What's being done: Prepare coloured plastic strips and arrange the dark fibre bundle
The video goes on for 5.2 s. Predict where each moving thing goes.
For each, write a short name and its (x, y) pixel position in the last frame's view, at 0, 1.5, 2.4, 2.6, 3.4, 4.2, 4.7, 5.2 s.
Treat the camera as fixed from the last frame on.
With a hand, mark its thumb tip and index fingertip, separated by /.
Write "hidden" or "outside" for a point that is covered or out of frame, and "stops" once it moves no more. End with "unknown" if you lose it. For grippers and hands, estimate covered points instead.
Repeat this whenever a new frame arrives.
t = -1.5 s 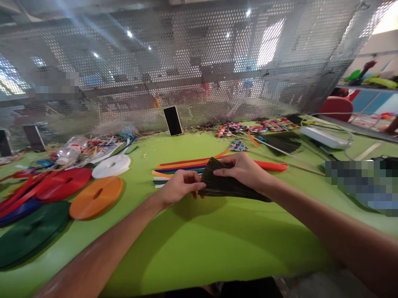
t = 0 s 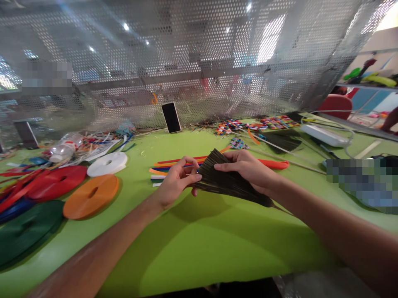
dark green pleated palm leaf bundle: (226, 180) (225, 180) (227, 183) (228, 183) (225, 188) (222, 201) (219, 193) (224, 196)
left hand: (204, 176)/(197, 169) (204, 178)/(208, 157) (205, 181)/(209, 159) (205, 182)/(209, 160) (203, 172)/(205, 167) (208, 177)/(201, 177) (203, 174)/(196, 172) (210, 182)/(203, 179)
right hand: (213, 168)/(210, 167) (212, 169)/(210, 168) (214, 156)/(216, 169) (214, 156)/(218, 168) (211, 167)/(212, 174) (206, 180)/(209, 184) (207, 183)/(212, 187) (207, 177)/(210, 180)

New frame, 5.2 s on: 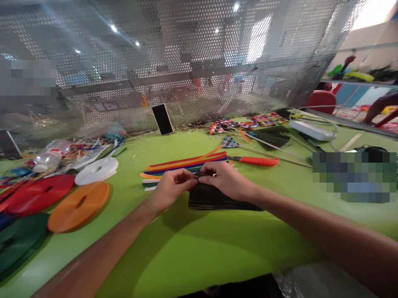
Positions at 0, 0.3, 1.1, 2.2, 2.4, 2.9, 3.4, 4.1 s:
dark green pleated palm leaf bundle: (216, 197) (216, 198) (215, 198) (210, 200) (209, 200) (209, 201) stops
left hand: (201, 184)/(195, 181) (201, 184)/(196, 182) (199, 186)/(191, 185) (195, 185)/(190, 189) (195, 185)/(189, 191) (196, 189)/(190, 191) (192, 189)/(191, 192) (190, 191)/(188, 194)
right hand: (200, 179)/(202, 182) (200, 179)/(202, 182) (199, 180)/(202, 183) (202, 190)/(210, 192) (201, 189)/(208, 193) (201, 190)/(207, 195) stops

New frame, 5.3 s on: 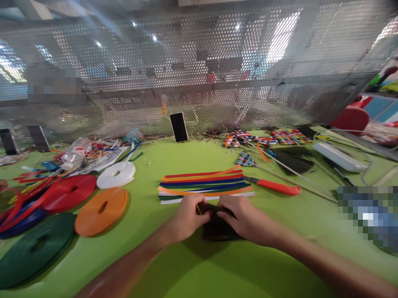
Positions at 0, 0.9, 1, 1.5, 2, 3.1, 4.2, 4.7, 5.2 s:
dark green pleated palm leaf bundle: (224, 228) (223, 221) (221, 217) (218, 211) (220, 207) (217, 206) (212, 229) outside outside
left hand: (210, 214)/(206, 214) (215, 202)/(207, 205) (212, 198)/(204, 201) (205, 192)/(194, 198) (206, 199)/(210, 185) (195, 187)/(198, 189) (182, 276)/(190, 273) outside outside
right hand: (220, 212)/(221, 218) (217, 206)/(219, 209) (216, 208)/(217, 208) (220, 217)/(216, 219) (219, 211)/(216, 214) (220, 212)/(217, 215) (219, 235)/(210, 231) (237, 290)/(226, 280) outside/(228, 278)

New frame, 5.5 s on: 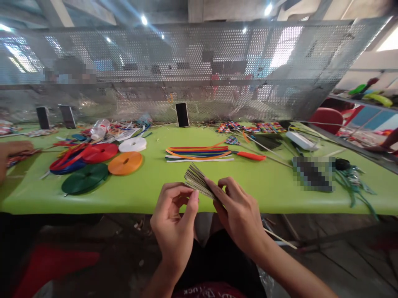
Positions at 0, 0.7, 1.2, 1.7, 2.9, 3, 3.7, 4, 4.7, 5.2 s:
dark green pleated palm leaf bundle: (205, 185) (204, 189) (204, 187) (204, 188) (209, 181) (210, 181) (208, 192) (203, 200) (202, 187) (202, 191)
left hand: (195, 193)/(193, 192) (199, 200)/(196, 202) (196, 199)/(189, 195) (196, 198)/(193, 200) (214, 211)/(215, 215) (227, 222)/(227, 229) (203, 205)/(201, 213) (194, 199)/(192, 206) (203, 189)/(202, 194) (206, 191)/(203, 202)
right hand: (219, 196)/(205, 178) (219, 199)/(206, 183) (219, 198)/(209, 181) (219, 198)/(207, 182) (224, 192)/(212, 175) (225, 190)/(213, 173) (212, 197)/(203, 191) (210, 201)/(213, 200) (208, 211)/(214, 213) (258, 263)/(250, 267)

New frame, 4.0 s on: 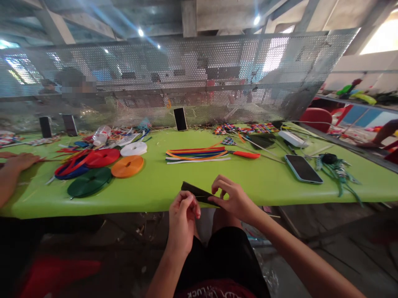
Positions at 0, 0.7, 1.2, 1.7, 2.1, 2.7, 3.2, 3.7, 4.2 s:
dark green pleated palm leaf bundle: (202, 195) (200, 183) (201, 186) (214, 193) (213, 192) (214, 193) (216, 199) (230, 211) (235, 213)
left hand: (194, 195)/(192, 201) (201, 184)/(201, 190) (204, 186)/(202, 197) (212, 197)/(209, 204) (209, 201)/(207, 207) (211, 202)/(207, 210) (215, 204)/(224, 213) (226, 215)/(234, 225) (231, 192)/(234, 196)
right hand: (209, 197)/(211, 196) (207, 203)/(212, 205) (255, 250)/(248, 255) (242, 185)/(235, 183) (232, 186)/(235, 177) (234, 183)/(236, 179) (234, 179)/(236, 171) (233, 182)/(233, 186) (231, 186)/(234, 190)

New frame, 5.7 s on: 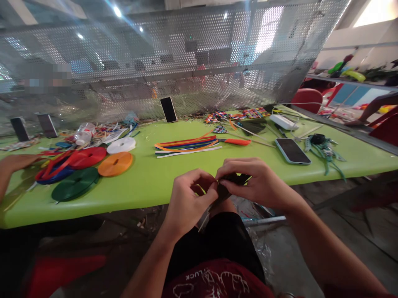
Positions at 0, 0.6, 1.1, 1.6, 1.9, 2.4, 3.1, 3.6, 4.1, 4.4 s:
dark green pleated palm leaf bundle: (225, 189) (223, 189) (221, 187) (220, 191) (219, 192) (217, 192) (225, 195) (222, 197) (205, 225) (200, 203)
left hand: (217, 186)/(217, 186) (218, 190)/(215, 190) (216, 185)/(215, 188) (215, 190)/(213, 192) (216, 191)/(213, 194) (210, 191)/(209, 195) (188, 194)/(187, 198) (135, 232)/(133, 233) (188, 233)/(195, 210) (215, 204)/(214, 190)
right hand: (224, 182)/(218, 184) (224, 183)/(218, 185) (221, 182)/(215, 185) (222, 185)/(216, 188) (220, 186)/(215, 190) (217, 189)/(210, 192) (231, 178)/(228, 179) (224, 181)/(223, 182) (213, 191)/(211, 194) (216, 181)/(213, 180)

